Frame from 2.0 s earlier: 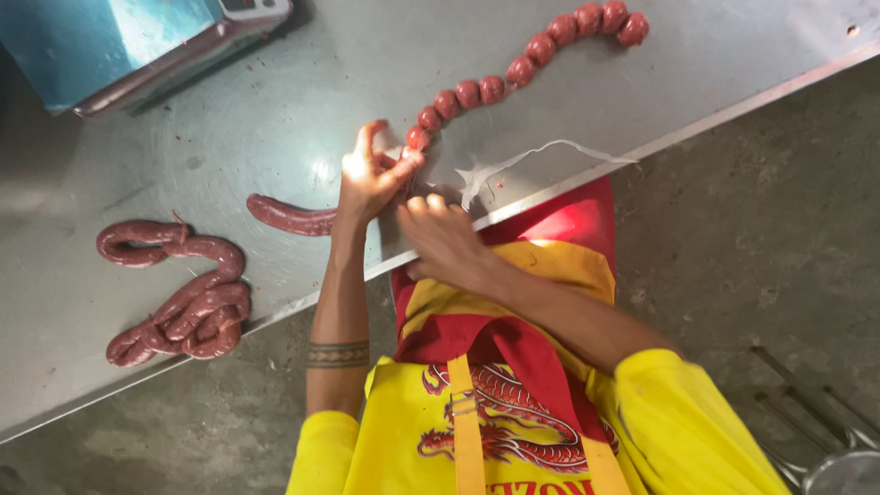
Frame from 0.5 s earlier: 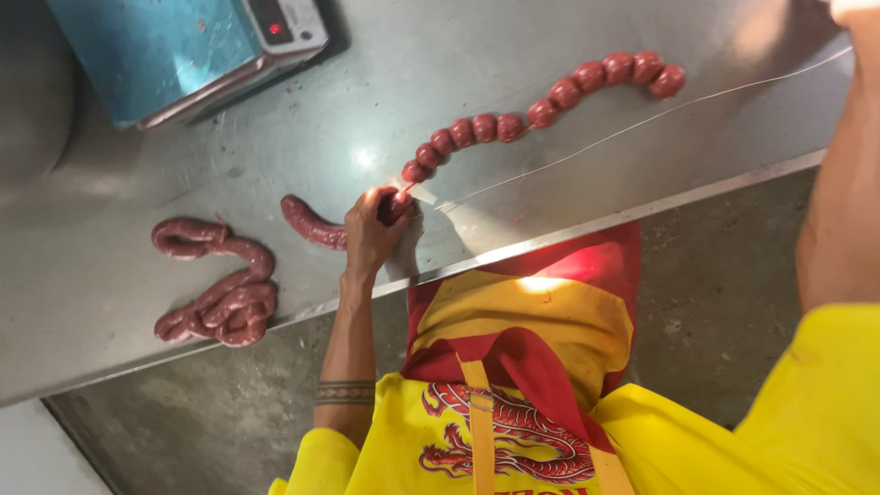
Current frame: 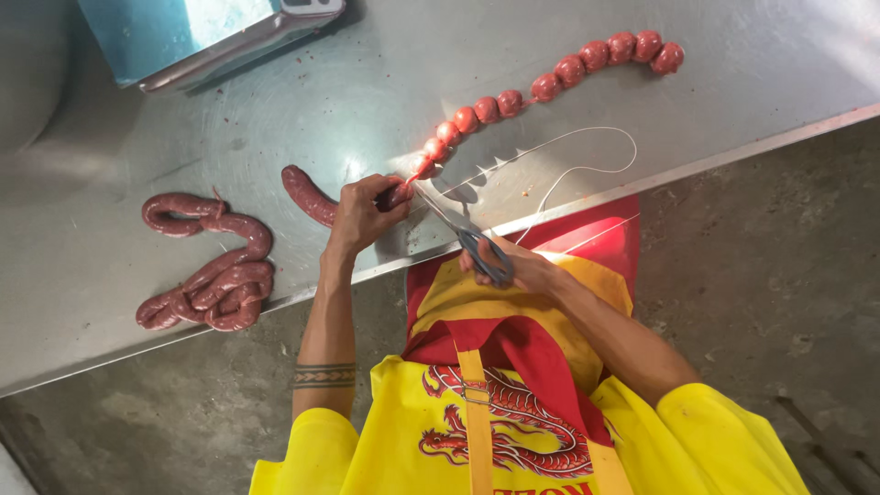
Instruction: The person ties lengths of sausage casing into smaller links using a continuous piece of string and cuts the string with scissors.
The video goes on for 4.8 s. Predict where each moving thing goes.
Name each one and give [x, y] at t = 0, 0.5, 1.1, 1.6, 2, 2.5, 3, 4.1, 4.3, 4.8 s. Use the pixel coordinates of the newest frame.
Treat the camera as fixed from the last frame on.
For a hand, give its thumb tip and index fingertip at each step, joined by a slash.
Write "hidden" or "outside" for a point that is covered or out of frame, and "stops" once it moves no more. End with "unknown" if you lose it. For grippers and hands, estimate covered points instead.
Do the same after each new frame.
long chain of sausage links: [528, 96] [540, 105] [467, 75] hidden hidden hidden hidden hidden hidden hidden
short curved sausage: [327, 212] [322, 216] [326, 236] [326, 236] [390, 190] [423, 88] [427, 103] [434, 118] [433, 122] [447, 118]
white string: [605, 131] [605, 131] [605, 131] [605, 131] [605, 131] [584, 194] [557, 207] [558, 205] [576, 193] [637, 211]
gray-handled scissors: [470, 239] [586, 166] outside stops
left hand: [407, 203]/[404, 183] [407, 201]/[382, 159] [439, 98]/[429, 90] [252, 172]/[229, 137] [370, 187]/[371, 163] [479, 221]/[490, 218] [473, 172]/[476, 178] [486, 188]/[483, 196] [477, 194]/[477, 199] [404, 165]/[405, 163]
right hand: [493, 241]/[468, 265] [596, 167]/[578, 172] [732, 78]/[752, 75] [464, 134]/[460, 99] [426, 201]/[418, 197] [572, 225]/[560, 229] [605, 224]/[599, 208] [580, 215]/[569, 207] [630, 197]/[617, 196] [766, 208]/[782, 194]

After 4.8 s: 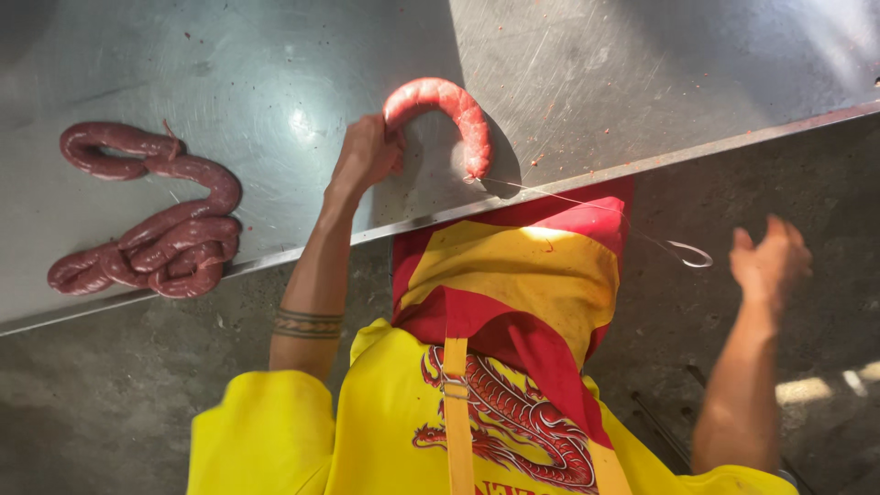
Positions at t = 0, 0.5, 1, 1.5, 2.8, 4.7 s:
short curved sausage: [443, 94] [457, 104] [532, 85] [533, 87] [520, 157] [509, 122]
left hand: [389, 137]/[390, 135] [392, 172]/[398, 197] [246, 183]/[262, 187] [607, 93]/[666, 4] [498, 158]/[489, 160] outside
right hand: [718, 225]/[731, 214] [512, 90]/[503, 64] [569, 124]/[592, 91] [610, 114]/[609, 117] [632, 166]/[631, 156] [598, 114]/[600, 103]

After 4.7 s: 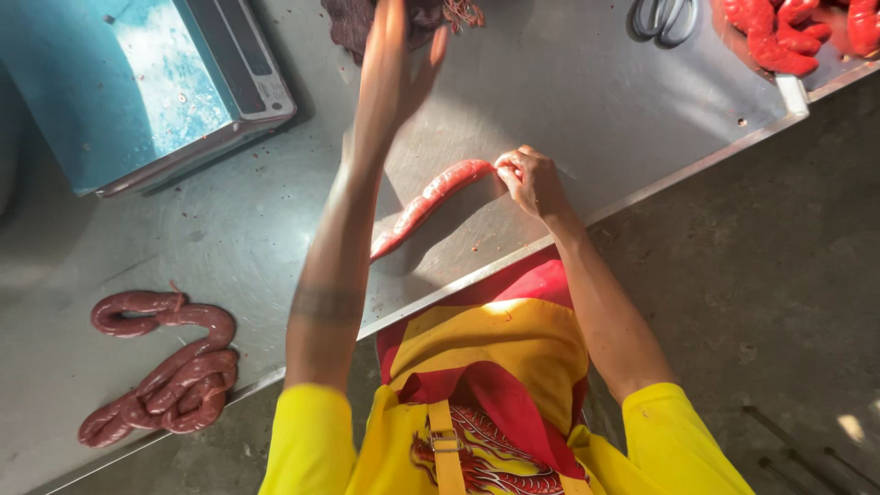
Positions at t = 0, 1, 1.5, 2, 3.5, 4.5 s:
short curved sausage: [429, 197] [418, 200] [407, 196] [445, 175] [428, 166] [421, 181]
white string: hidden hidden [579, 222] [543, 161] [524, 244] [506, 250]
left hand: [435, 84]/[402, 40] [481, 200]/[472, 153] [484, 161]/[484, 135] [476, 170]/[462, 117] [443, 161]/[433, 149] [428, 186]/[419, 168]
right hand: [498, 169]/[497, 160] [544, 151]/[560, 113] [662, 264]/[653, 258] [557, 149]/[575, 106] [582, 304]/[575, 294] [554, 298]/[553, 274]

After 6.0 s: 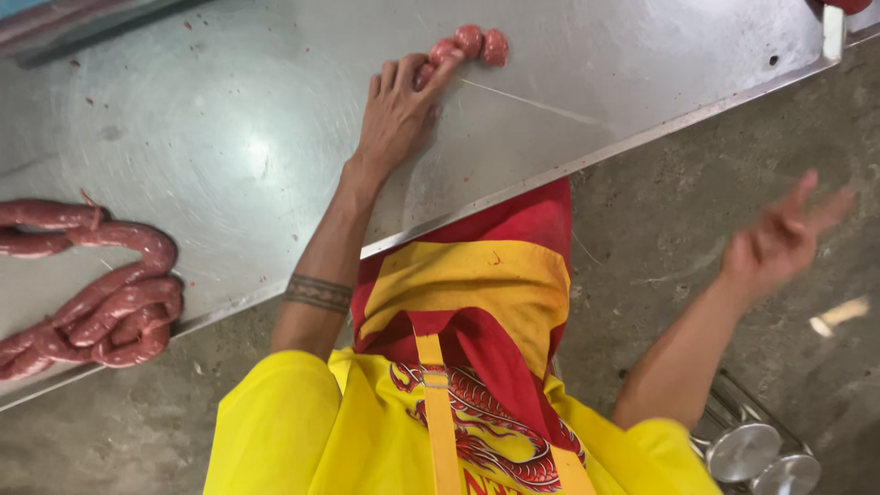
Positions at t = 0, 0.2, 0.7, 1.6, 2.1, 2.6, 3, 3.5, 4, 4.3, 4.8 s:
short curved sausage: [428, 71] [433, 85] [425, 72] [428, 102] [450, 86] [446, 104] [458, 93] [481, 97] [470, 111] [483, 108] [480, 113]
white string: [564, 113] [530, 152] [551, 197] [522, 203] [727, 238] [531, 194] [553, 263] [536, 163] [585, 214] [593, 214] [593, 213]
left hand: [431, 108]/[443, 57] [434, 108]/[403, 46] [417, 102]/[421, 59] [419, 117]/[411, 97] [428, 149]/[447, 123] [426, 142]/[407, 112] [442, 161]/[462, 145] [445, 166]/[435, 162] [438, 164]/[433, 167] [425, 167]/[421, 171] [439, 185]/[446, 177]
right hand: [788, 221]/[825, 194] [538, 88]/[564, 31] [683, 310]/[672, 305] [521, 273]/[524, 227] [725, 231]/[754, 207] [466, 260]/[449, 192] [680, 349]/[666, 333] [617, 139]/[637, 112] [680, 306]/[664, 279] [727, 277]/[717, 272] [512, 127]/[514, 112]

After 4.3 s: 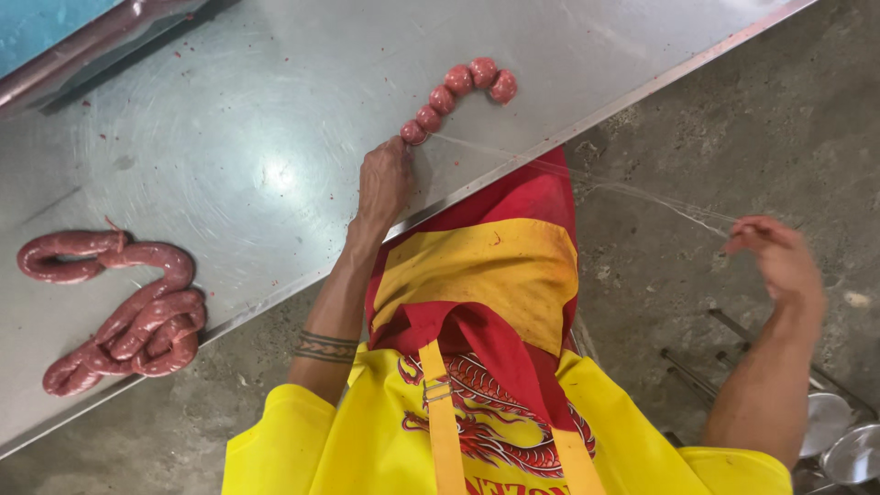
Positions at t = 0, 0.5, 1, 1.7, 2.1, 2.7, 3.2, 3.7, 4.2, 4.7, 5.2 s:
short curved sausage: [457, 81] [453, 86] [452, 85] [454, 102] [452, 91] outside outside outside outside outside outside
white string: [591, 179] [589, 177] [586, 176] [543, 203] [549, 159] [542, 94] [542, 94] [473, 131] [549, 144] [604, 176] [503, 132]
left hand: [406, 149]/[403, 153] [422, 165]/[427, 156] [419, 163]/[425, 153] [397, 167]/[398, 153] [404, 153]/[403, 153] [274, 46]/[304, 66] outside [385, 66]/[355, 47] [436, 93]/[424, 102] [474, 77]/[499, 71] [439, 59]/[451, 26]
right hand: [743, 231]/[732, 226] [492, 97]/[492, 82] [743, 238]/[759, 199] [682, 252]/[649, 227] [586, 166]/[610, 123] [535, 38]/outside [636, 182]/[627, 157] [493, 145]/[480, 122] [649, 202]/[638, 197] [704, 296]/[691, 287] [683, 208]/[683, 199]

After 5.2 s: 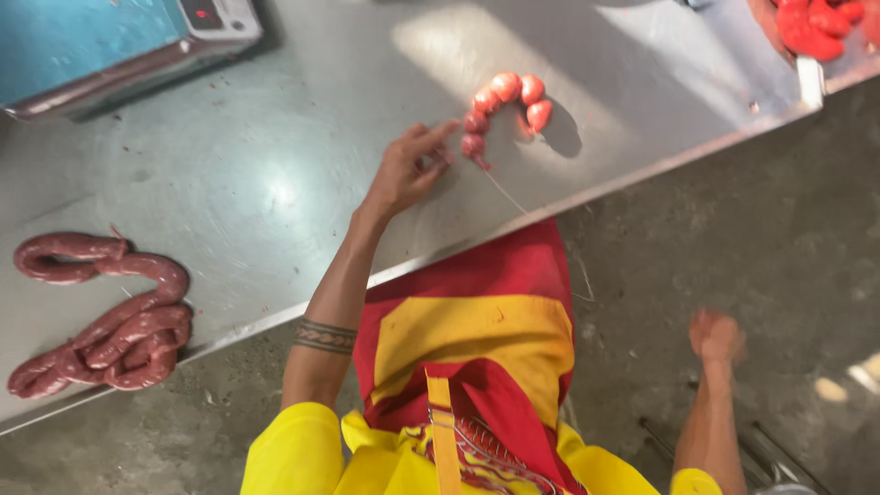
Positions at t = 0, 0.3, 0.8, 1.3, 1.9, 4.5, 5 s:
short curved sausage: [496, 94] [484, 97] [602, 39] [602, 39] [602, 39] [597, 42] [593, 48]
white string: [525, 210] [525, 210] [525, 210] hidden hidden [540, 180] [516, 157]
gray-handled scissors: outside outside outside outside outside [719, 2] [551, 145]
left hand: [445, 157]/[457, 130] outside outside [575, 61]/[563, 44] [111, 269]/[56, 263] [516, 101]/[513, 102] [505, 101]/[502, 104]
right hand: [682, 287]/[683, 278] [482, 142]/[493, 90] [710, 85]/[725, 73] [683, 95]/[673, 93] [724, 72]/[718, 59] outside [585, 148]/[553, 180]

